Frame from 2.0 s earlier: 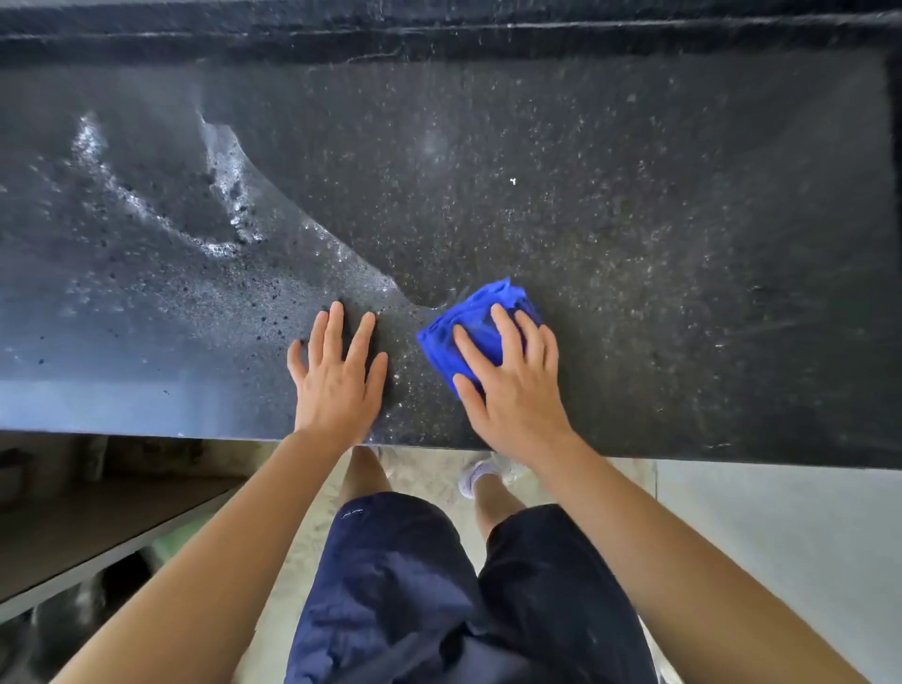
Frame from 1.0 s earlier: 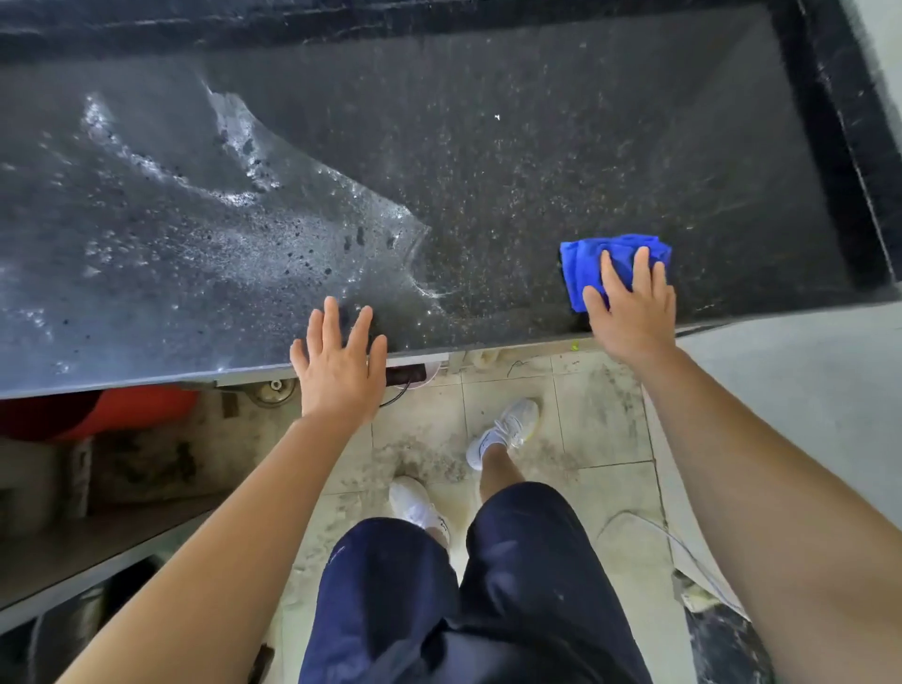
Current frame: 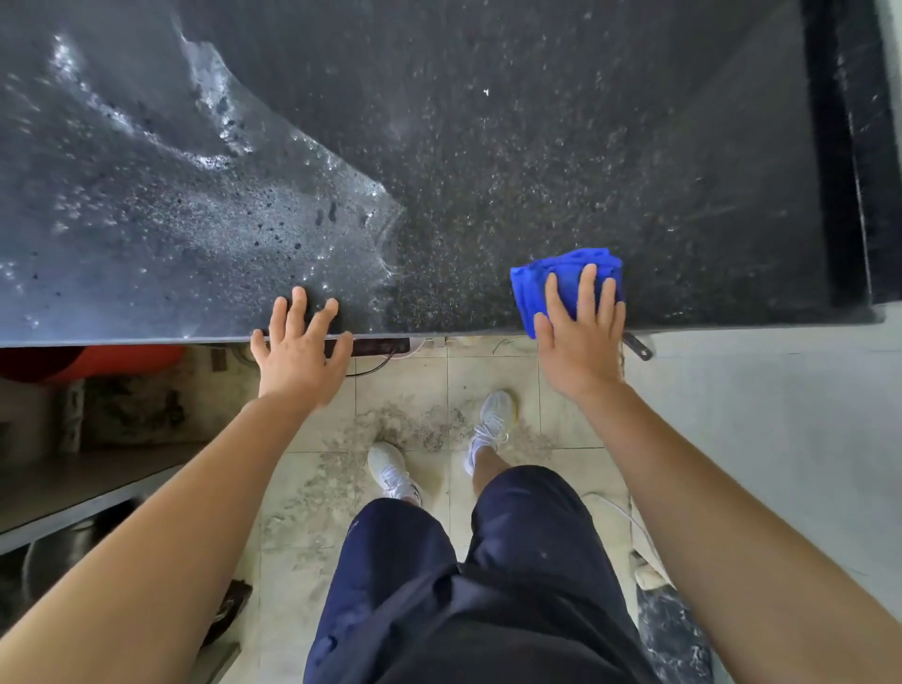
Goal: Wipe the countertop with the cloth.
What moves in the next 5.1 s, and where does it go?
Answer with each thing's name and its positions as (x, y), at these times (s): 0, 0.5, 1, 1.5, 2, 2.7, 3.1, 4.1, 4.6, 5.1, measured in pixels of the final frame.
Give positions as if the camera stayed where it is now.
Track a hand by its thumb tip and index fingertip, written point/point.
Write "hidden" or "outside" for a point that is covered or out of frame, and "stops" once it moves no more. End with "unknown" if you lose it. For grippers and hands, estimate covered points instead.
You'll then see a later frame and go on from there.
blue cloth: (567, 292) (440, 297) (307, 280) (385, 278) (301, 200) (329, 160) (298, 169) (308, 208) (108, 302) (172, 199)
left hand: (344, 333)/(330, 303) (325, 317)/(306, 288) (232, 301)/(222, 277) (200, 270)/(184, 250) (197, 261)/(192, 250) (162, 238)/(157, 230) (170, 239)/(159, 229) (98, 226)/(88, 206) (18, 208)/(33, 244) outside/(20, 287)
right hand: (543, 316)/(554, 280) (448, 325)/(426, 296) (298, 325)/(293, 289) (383, 318)/(378, 281) (301, 232)/(287, 199) (325, 193)/(320, 161) (306, 202)/(292, 172) (298, 233)/(309, 209) (115, 332)/(98, 309) (151, 231)/(170, 200)

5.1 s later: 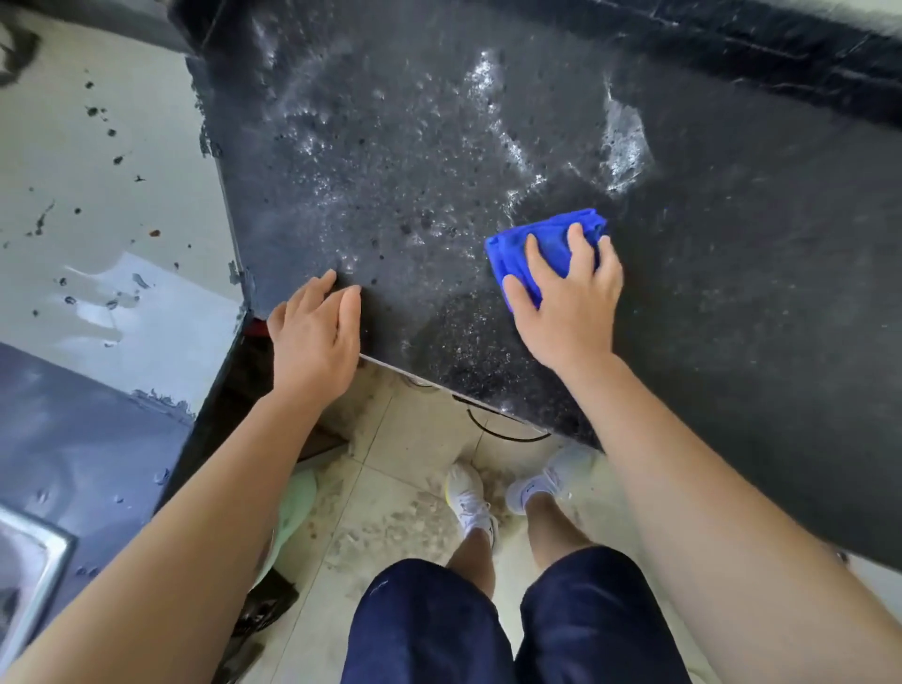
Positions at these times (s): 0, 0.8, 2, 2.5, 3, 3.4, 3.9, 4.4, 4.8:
blue cloth: (545, 257) (545, 280) (549, 293) (704, 195) (623, 218) (651, 104) (597, 152) (508, 152) (584, 53)
left hand: (346, 293)/(357, 288) (330, 300)/(339, 295) (405, 298)/(382, 265) (482, 264)/(449, 222) (486, 262)/(450, 224) (460, 236)/(437, 221) (399, 187)/(390, 171) (397, 196)/(391, 172) (391, 202)/(386, 181)
right hand: (513, 282)/(532, 252) (514, 310)/(529, 276) (546, 320)/(550, 288) (672, 207)/(697, 175) (623, 253)/(622, 213) (615, 118)/(642, 92) (581, 177)/(600, 146) (499, 186)/(508, 153) (550, 68)/(579, 43)

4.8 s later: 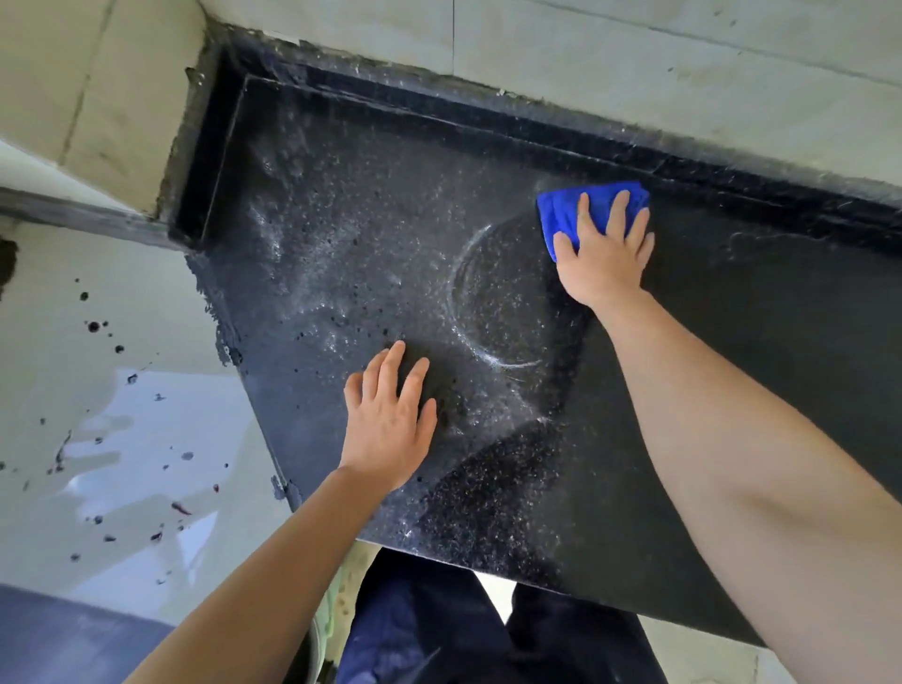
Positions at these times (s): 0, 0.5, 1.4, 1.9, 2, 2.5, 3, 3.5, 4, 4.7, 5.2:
blue cloth: (592, 221) (614, 307) (587, 206) (638, 351) (657, 341) (465, 429) (408, 377) (466, 316) (441, 455) (470, 508) (315, 451)
left hand: (427, 399)/(414, 366) (415, 431)/(401, 396) (416, 433)/(401, 392) (418, 433)/(401, 396) (417, 431)/(402, 394) (357, 432)/(337, 398) (306, 450)/(282, 414) (293, 455)/(275, 425) (298, 545)/(278, 519) (312, 598)/(283, 562) (274, 559)/(263, 525)
right hand: (562, 239)/(585, 206) (599, 338)/(615, 297) (548, 221)/(577, 190) (628, 384)/(643, 340) (632, 369)/(657, 330) (467, 475)/(458, 424) (393, 423)/(398, 373) (450, 346)/(460, 301) (451, 503)/(432, 455) (476, 557)/(459, 508) (306, 488)/(300, 436)

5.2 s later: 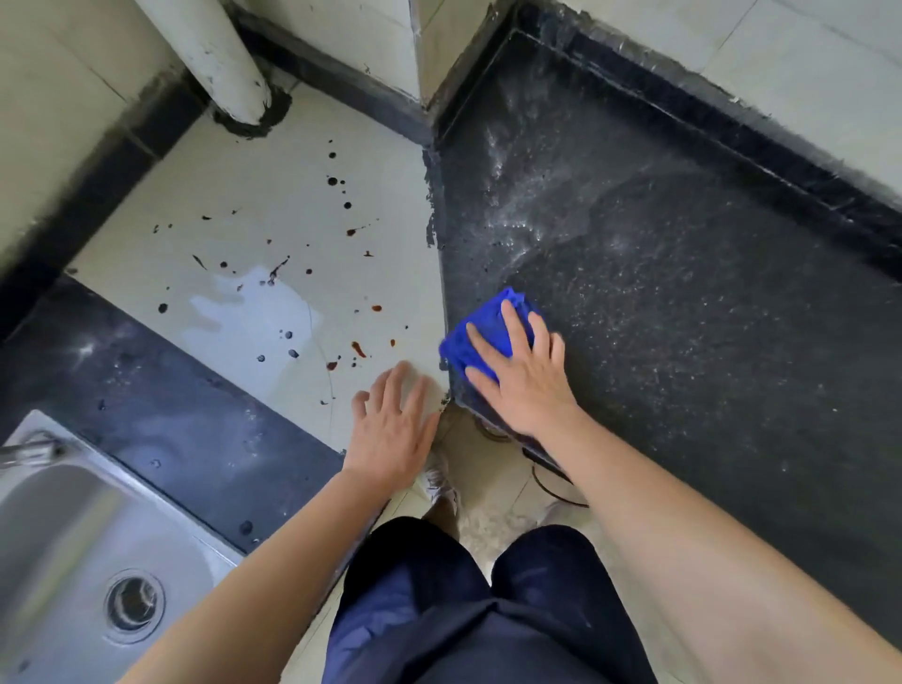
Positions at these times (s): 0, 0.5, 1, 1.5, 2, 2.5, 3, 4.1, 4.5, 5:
blue cloth: (489, 338) (556, 349) (561, 242) (507, 255) (452, 175) (645, 206) (562, 105) (479, 131) (497, 104) (599, 110)
left hand: (430, 415)/(417, 389) (437, 372)/(426, 356) (450, 351)/(437, 337) (465, 317)/(445, 298) (463, 319)/(444, 299) (503, 245)/(487, 225) (510, 247)/(493, 224) stops
right hand: (473, 366)/(476, 323) (545, 384)/(553, 346) (541, 266)/(553, 227) (503, 290)/(497, 251) (438, 204)/(439, 167) (623, 226)/(641, 194) (538, 123)/(555, 91) (473, 162)/(464, 127) (490, 131)/(486, 94) (585, 132)/(598, 102)

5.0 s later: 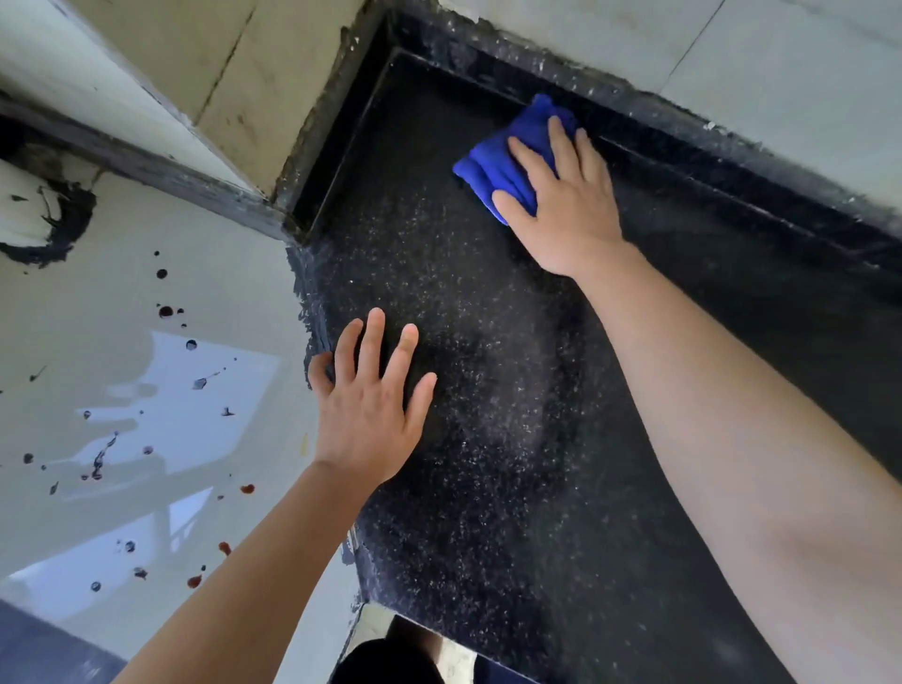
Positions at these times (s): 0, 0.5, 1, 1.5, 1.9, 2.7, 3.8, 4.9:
blue cloth: (519, 161) (768, 275) (696, 240) (795, 309) (689, 401) (385, 386) (301, 418) (144, 271)
left hand: (422, 377)/(400, 336) (521, 350)/(498, 301) (519, 349)/(496, 297) (520, 347)/(498, 295) (523, 351)/(497, 298) (315, 509)/(297, 476) (155, 550)/(129, 524) (169, 538)/(133, 513)
right hand: (502, 195)/(517, 146) (713, 275)/(769, 251) (676, 268)/(701, 221) (746, 309)/(795, 287) (666, 441)/(691, 396) (371, 437)/(378, 379) (294, 471)/(285, 409) (126, 314)/(122, 252)

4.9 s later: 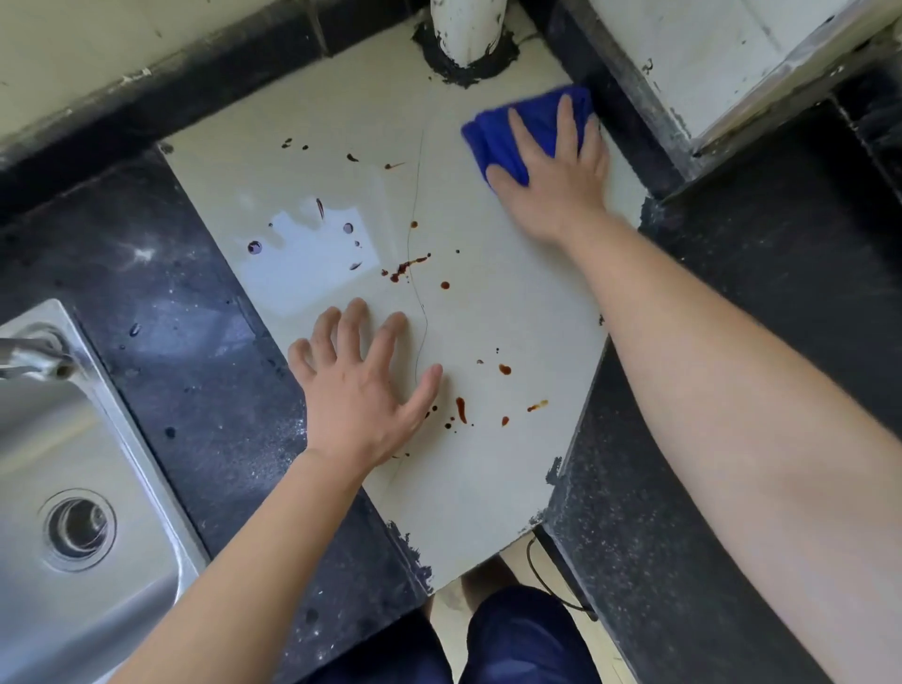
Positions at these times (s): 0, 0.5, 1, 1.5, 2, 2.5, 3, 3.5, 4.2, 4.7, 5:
blue cloth: (530, 141) (524, 258) (506, 187) (492, 207) (525, 391) (539, 398) (475, 350) (474, 492) (429, 480) (335, 271) (425, 458)
left hand: (433, 367)/(399, 327) (428, 367)/(397, 324) (425, 367)/(396, 324) (403, 389)/(368, 344) (423, 520)/(380, 468) (434, 518)/(385, 469) (425, 523)/(385, 471) (347, 510)/(321, 461) (320, 501)/(312, 454) stops
right hand: (495, 166)/(518, 113) (506, 302)/(514, 246) (477, 223)/(498, 171) (461, 237)/(482, 183) (511, 441)/(510, 380) (521, 440)/(529, 377) (451, 394)/(459, 331) (457, 543)/(459, 476) (414, 533)/(414, 468) (308, 312)/(322, 252) (409, 511)/(410, 450)

